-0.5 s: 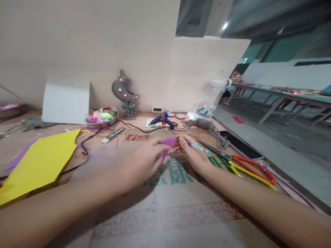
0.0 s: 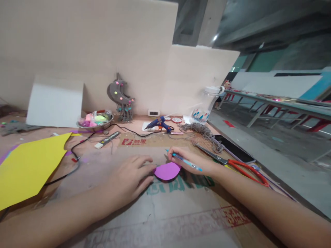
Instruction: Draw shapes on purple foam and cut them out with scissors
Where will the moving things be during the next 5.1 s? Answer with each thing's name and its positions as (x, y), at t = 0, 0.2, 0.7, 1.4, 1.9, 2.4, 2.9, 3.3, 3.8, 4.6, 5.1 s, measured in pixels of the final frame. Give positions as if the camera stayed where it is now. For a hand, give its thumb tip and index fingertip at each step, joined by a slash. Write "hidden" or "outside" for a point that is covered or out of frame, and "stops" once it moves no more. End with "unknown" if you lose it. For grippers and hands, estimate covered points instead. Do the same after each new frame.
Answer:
blue and clear pen: (186, 162) (183, 165) (188, 159) (186, 159) (187, 159) (187, 161) (187, 159) (185, 161) (185, 161) (185, 157) (191, 154)
left hand: (152, 176)/(157, 171) (154, 182)/(161, 177) (155, 179)/(156, 177) stops
right hand: (170, 158)/(171, 161) (169, 163)/(172, 162) (160, 160)/(166, 163) (161, 163)/(170, 166) (160, 162)/(170, 164) (159, 164)/(169, 165) (160, 163)/(170, 165) (162, 162)/(170, 166) (159, 163)/(169, 166) (161, 165)/(170, 168) (162, 157)/(171, 161)

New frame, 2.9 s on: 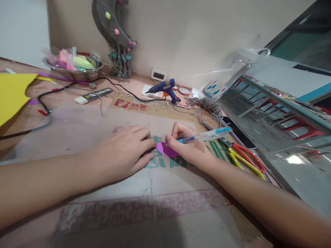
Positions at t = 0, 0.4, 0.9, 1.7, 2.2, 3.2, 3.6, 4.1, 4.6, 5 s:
blue and clear pen: (201, 136) (197, 137) (196, 137) (198, 133) (208, 131) (201, 135) (202, 133) (200, 134) (221, 124) (210, 131)
right hand: (164, 135)/(176, 139) (167, 135)/(176, 140) (163, 135)/(174, 140) (164, 138)/(176, 142) (169, 129)/(178, 135) (166, 134)/(176, 139) (169, 137)/(179, 140) (165, 139)/(178, 143) (181, 122)/(191, 128) (172, 128)/(181, 133)

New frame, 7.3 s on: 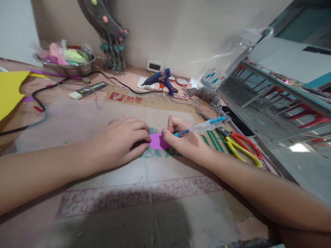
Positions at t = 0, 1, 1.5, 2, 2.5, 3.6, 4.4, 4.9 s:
blue and clear pen: (197, 128) (196, 126) (198, 124) (197, 127) (201, 126) (201, 120) stops
left hand: (149, 143)/(150, 144) (149, 143)/(149, 145) (150, 143)/(149, 145) (149, 143)/(149, 144) (149, 143)/(149, 145) (148, 142)/(152, 143) (151, 145)/(156, 139) (150, 146)/(156, 140)
right hand: (163, 130)/(173, 134) (161, 135)/(173, 137) (163, 128)/(175, 132) (165, 130)/(175, 133) (165, 131)/(178, 135) (165, 121)/(175, 127) (168, 127)/(177, 130) (166, 126)/(177, 130)

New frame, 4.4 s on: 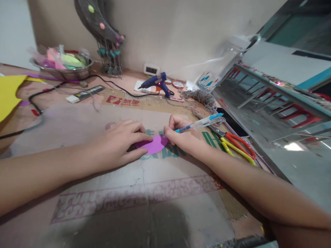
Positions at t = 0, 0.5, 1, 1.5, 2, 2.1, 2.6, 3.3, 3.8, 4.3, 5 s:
blue and clear pen: (195, 125) (195, 124) (192, 125) (191, 123) (196, 122) (195, 123) (195, 125) (196, 128) (205, 113) (190, 123) (193, 113)
purple foam semicircle: (154, 145) (154, 145) (153, 145) (153, 145) (154, 145) (154, 145) (154, 145) (153, 145) (153, 145) (155, 145) (142, 102)
left hand: (147, 147)/(152, 141) (147, 148)/(153, 142) (147, 148)/(153, 142) (146, 148)/(152, 141) (146, 148)/(152, 142) (146, 148)/(152, 142) (147, 147)/(152, 141) (146, 147)/(152, 142) (139, 130)/(145, 130) (149, 151)/(149, 143) (131, 109)/(142, 103)
right hand: (164, 129)/(173, 131) (163, 128)/(172, 131) (161, 128)/(170, 132) (162, 131)/(171, 134) (165, 126)/(174, 132) (164, 127)/(173, 132) (163, 128)/(175, 130) (166, 132)/(175, 137) (181, 104)/(187, 113) (169, 115)/(170, 110) (169, 112)/(169, 113)

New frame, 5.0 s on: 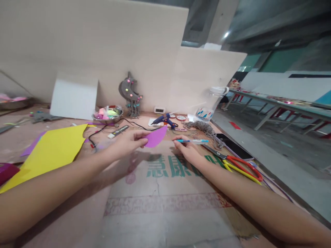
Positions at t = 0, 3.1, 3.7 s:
blue and clear pen: (191, 141) (190, 144) (194, 149)
purple foam semicircle: (155, 137) (133, 140) (133, 140)
purple foam sheet: (33, 145) hidden (154, 158)

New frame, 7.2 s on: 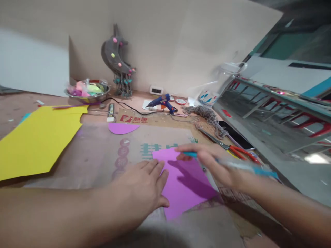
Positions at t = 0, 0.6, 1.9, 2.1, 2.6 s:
blue and clear pen: (230, 164) (193, 149) (194, 148) (192, 148) (191, 145)
purple foam sheet: (183, 181) (184, 189) stops
left hand: (168, 203)/(165, 174) (159, 201)/(167, 185) (156, 204)/(167, 187) stops
right hand: (192, 155)/(175, 154) (163, 150)/(173, 152) (166, 148)/(175, 152) (163, 149)/(174, 153) (164, 150)/(174, 154)

